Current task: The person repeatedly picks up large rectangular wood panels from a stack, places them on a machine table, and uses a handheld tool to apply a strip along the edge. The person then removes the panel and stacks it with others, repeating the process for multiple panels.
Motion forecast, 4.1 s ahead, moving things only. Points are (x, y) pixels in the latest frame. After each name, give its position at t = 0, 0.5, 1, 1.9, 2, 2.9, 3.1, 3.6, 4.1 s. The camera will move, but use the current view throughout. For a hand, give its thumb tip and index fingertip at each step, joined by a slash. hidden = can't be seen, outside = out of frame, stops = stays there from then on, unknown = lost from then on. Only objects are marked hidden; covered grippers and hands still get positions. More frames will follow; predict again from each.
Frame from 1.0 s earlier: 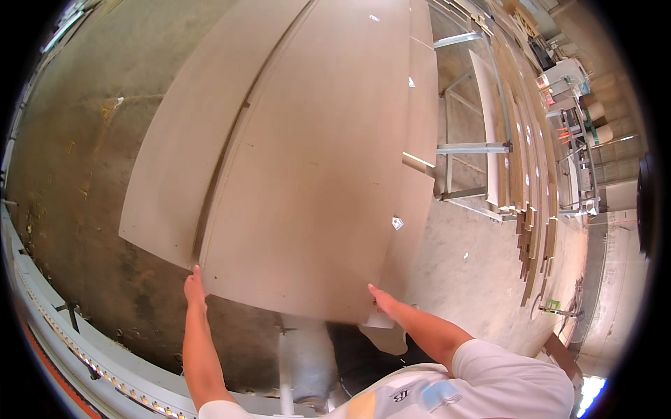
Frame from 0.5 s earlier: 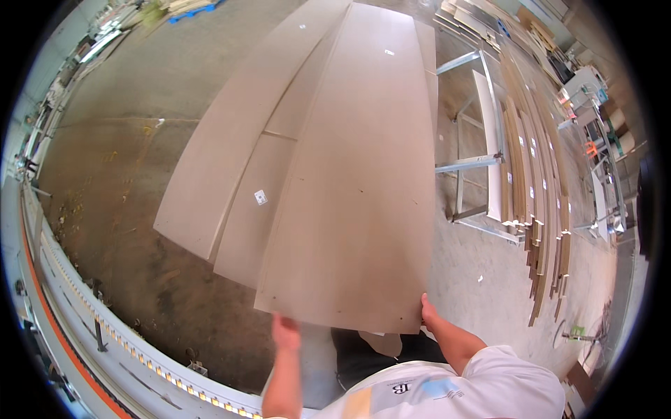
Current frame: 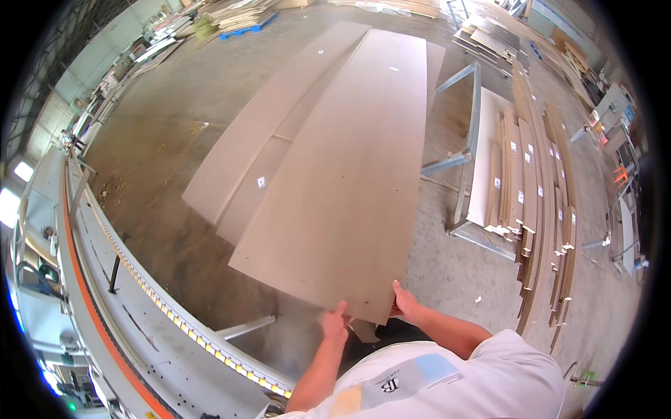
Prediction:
long brown wood panel: (353, 157) (333, 266) (285, 389) (271, 414) (284, 392) (302, 330) (293, 336) (299, 346) (285, 374)
left hand: (343, 303)/(341, 300) (308, 382)/(307, 380) outside outside outside outside outside outside outside
right hand: (395, 282)/(384, 295) (411, 251)/(409, 263) (386, 319)/(384, 323) (384, 333)/(388, 338) (401, 293)/(401, 299) (409, 184)/(405, 194) (409, 183)/(406, 196) (420, 175)/(416, 188) (402, 191)/(399, 202)

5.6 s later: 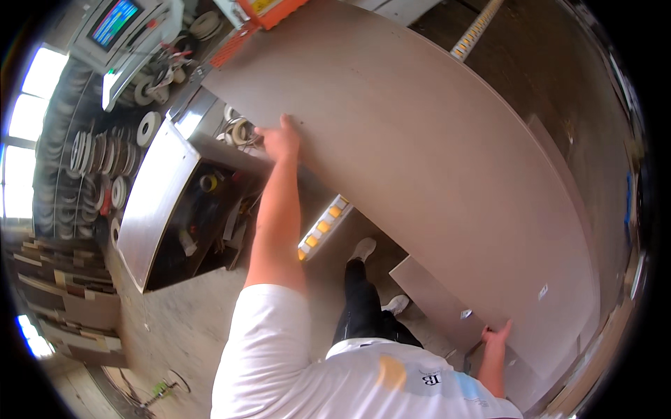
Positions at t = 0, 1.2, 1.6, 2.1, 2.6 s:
long brown wood panel: (446, 168) (575, 206) stops
short brown wood panel: (446, 306) (453, 272) (455, 277) (464, 305) (461, 337)
left hand: (284, 115)/(252, 132) (393, 250)/(384, 248) (402, 256)/(389, 254) (391, 330)/(383, 338) (463, 354)/(459, 335)
right hand: (511, 317)/(500, 316) (382, 363)/(376, 360) (369, 368)/(362, 366) (412, 355)/(407, 349) (389, 387)/(390, 389)

